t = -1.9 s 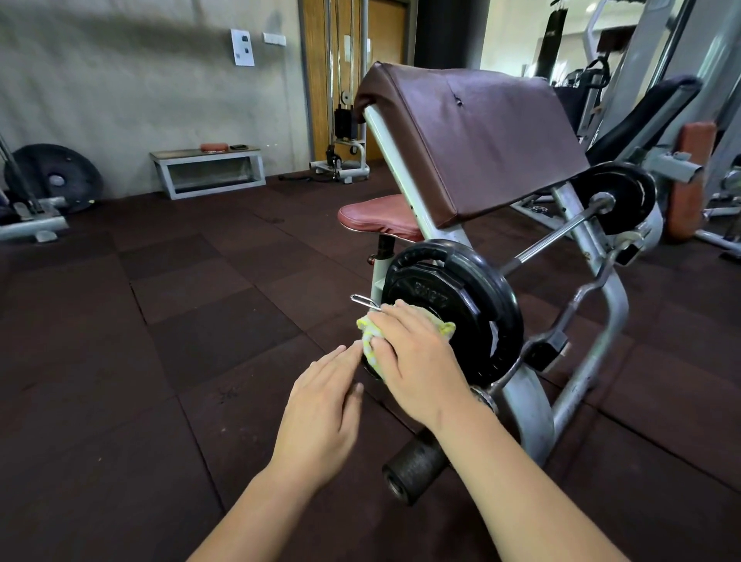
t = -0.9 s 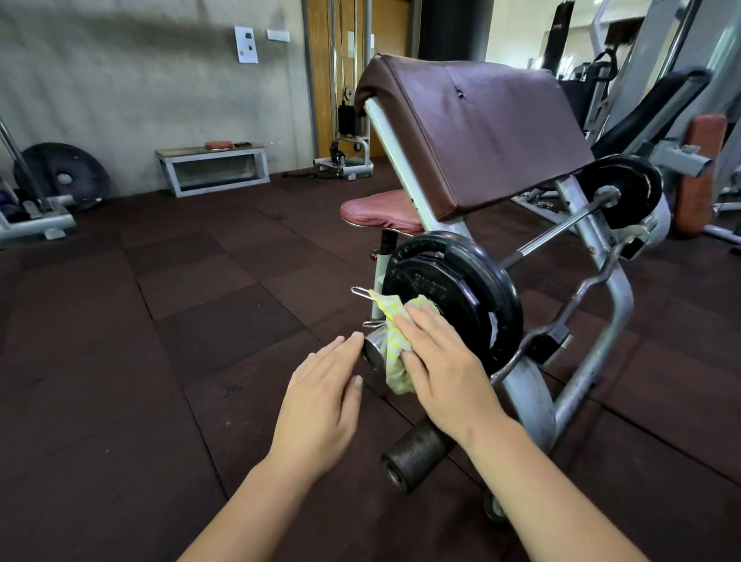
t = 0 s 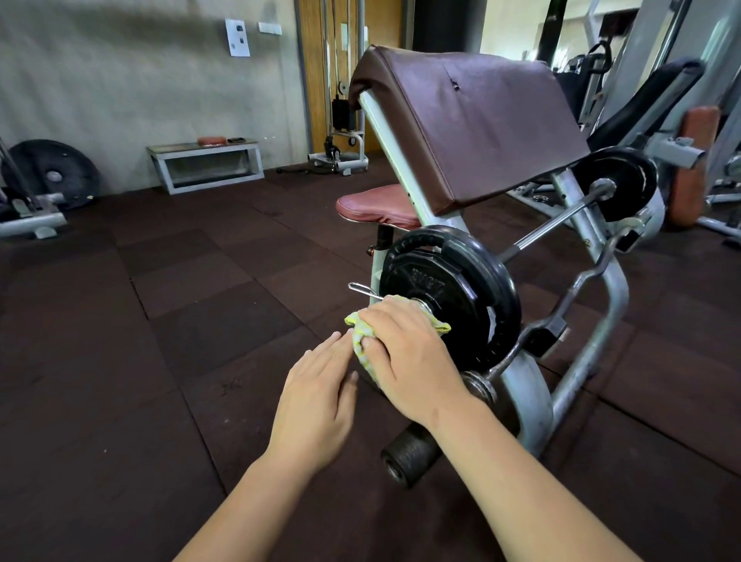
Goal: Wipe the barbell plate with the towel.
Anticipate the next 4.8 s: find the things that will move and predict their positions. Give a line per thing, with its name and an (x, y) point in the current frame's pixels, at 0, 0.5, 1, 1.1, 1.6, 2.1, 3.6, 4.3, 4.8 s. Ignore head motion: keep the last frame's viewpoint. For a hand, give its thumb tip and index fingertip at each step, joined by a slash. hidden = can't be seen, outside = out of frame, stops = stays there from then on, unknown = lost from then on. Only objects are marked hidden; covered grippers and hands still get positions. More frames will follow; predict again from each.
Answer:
yellow-green striped towel: (370, 334) (377, 337) (376, 327) (377, 331) (392, 338) (396, 320) outside outside outside
left hand: (349, 375)/(357, 331) (350, 372)/(358, 327) (350, 371)/(364, 323) (352, 370)/(362, 323) (356, 355)/(360, 316) (365, 317)/(363, 284) outside outside outside
right hand: (375, 333)/(364, 317) (377, 329)/(362, 317) (382, 349)/(375, 314) (388, 356)/(377, 319) (402, 333)/(392, 304) (417, 300)/(398, 269) outside outside outside

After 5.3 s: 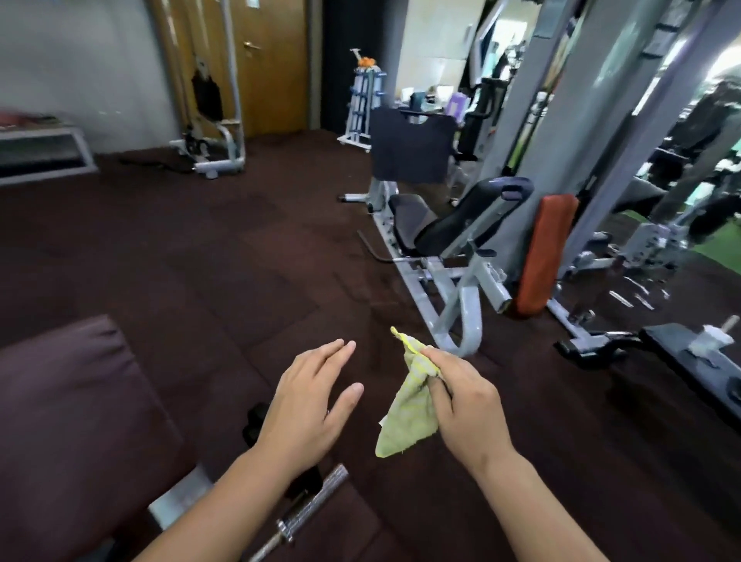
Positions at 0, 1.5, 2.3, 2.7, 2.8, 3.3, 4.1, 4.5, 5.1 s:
yellow-green striped towel: (411, 399) (330, 380) (311, 425) (317, 413) (316, 414) (306, 435) (310, 428) (308, 436) (309, 435)
left hand: (356, 384)/(350, 342) (317, 392)/(288, 379) (314, 441)/(294, 425) (311, 449)/(293, 429) stops
right hand: (436, 381)/(419, 354) (338, 363)/(316, 354) (318, 421)/(305, 408) (309, 442)/(298, 425) (318, 437)/(304, 422) (314, 437)/(301, 419) (316, 446)/(306, 419) (312, 443)/(301, 416) (317, 435)/(304, 413)

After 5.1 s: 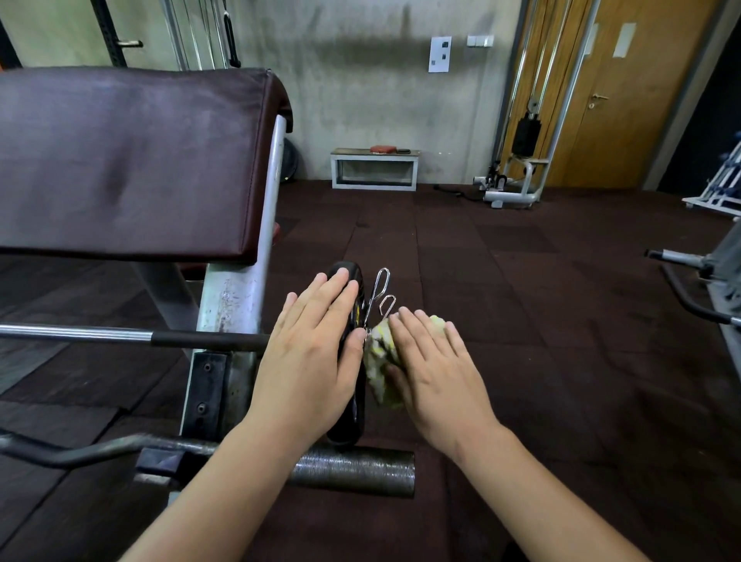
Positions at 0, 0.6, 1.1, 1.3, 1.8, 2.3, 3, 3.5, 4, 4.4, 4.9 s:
yellow-green striped towel: (389, 353) (393, 356) (381, 359) (394, 356) (390, 357) (391, 358) (390, 361) (393, 361) (396, 358) (383, 363) (439, 357)
right hand: (399, 360)/(402, 318) (406, 355)/(407, 322) (386, 350)/(388, 317) (412, 358)/(404, 316) (403, 365)/(402, 316) (402, 362)/(400, 319) (404, 346)/(406, 314) (409, 345)/(410, 314) (411, 351)/(408, 316) (406, 360)/(390, 321) (463, 350)/(447, 313)

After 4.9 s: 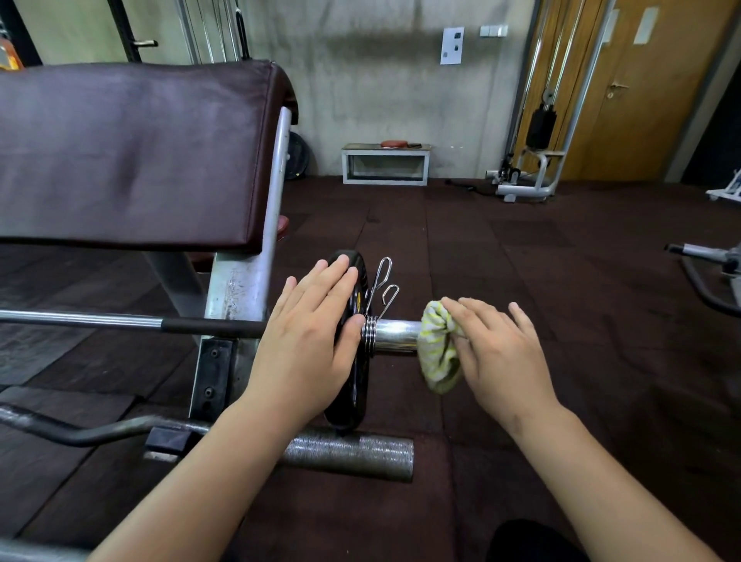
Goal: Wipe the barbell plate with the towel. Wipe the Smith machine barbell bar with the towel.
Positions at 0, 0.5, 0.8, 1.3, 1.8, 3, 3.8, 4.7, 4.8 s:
yellow-green striped towel: (439, 344) (410, 293) (389, 196) outside outside hidden hidden hidden hidden
left hand: (355, 317)/(350, 269) (367, 286)/(356, 241) (361, 193)/(343, 156) outside outside unknown
right hand: (463, 338)/(448, 301) (433, 279)/(425, 236) (416, 194)/(403, 151) outside outside unknown

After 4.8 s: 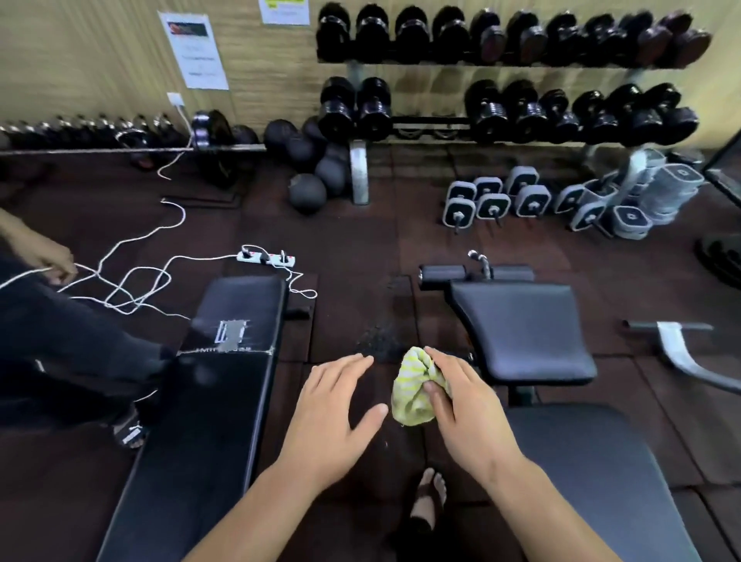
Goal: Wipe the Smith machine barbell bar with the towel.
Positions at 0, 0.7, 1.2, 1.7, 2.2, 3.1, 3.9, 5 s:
yellow-green striped towel: (416, 386) (437, 223) (407, 154) (407, 115) (446, 85) (485, 68) (573, 83) (718, 88)
left hand: (382, 405)/(373, 356) (415, 222)/(401, 200) (386, 147)/(380, 132) (388, 100)/(385, 88) (426, 70)/(426, 62) (467, 45)/(477, 39) (560, 53)/(572, 48) (708, 65)/(726, 62)
right hand: (432, 384)/(425, 349) (447, 218)/(439, 199) (415, 153)/(412, 139) (415, 111)/(416, 99) (452, 85)/(453, 75) (490, 67)/(499, 60) (578, 84)/(591, 76) (721, 89)/(738, 84)

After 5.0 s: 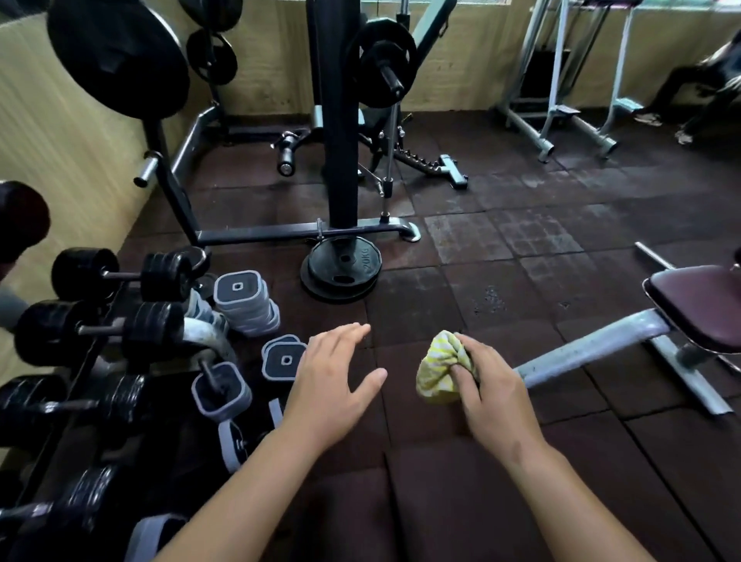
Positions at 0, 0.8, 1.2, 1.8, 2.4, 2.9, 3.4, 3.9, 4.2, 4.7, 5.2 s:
yellow-green striped towel: (441, 367) (474, 227) (482, 193) (462, 144) (474, 123) (495, 101) (499, 90) (489, 71) (483, 64) (472, 45) (442, 35)
left hand: (382, 368)/(368, 325) (441, 213)/(427, 194) (451, 180)/(439, 164) (436, 134)/(431, 121) (454, 114)/(449, 104) (478, 92)/(472, 85) (483, 82)/(478, 77) (475, 62)/(470, 57) (471, 58)/(465, 53) (464, 43)/(455, 37) (440, 35)/(429, 30)
right hand: (459, 370)/(454, 338) (485, 225)/(479, 207) (492, 192)/(489, 178) (471, 143)/(470, 132) (481, 122)/(481, 112) (502, 101)/(501, 91) (504, 90)/(503, 82) (494, 69)/(493, 61) (487, 64)/(485, 56) (475, 43)/(471, 36) (445, 33)/(440, 26)

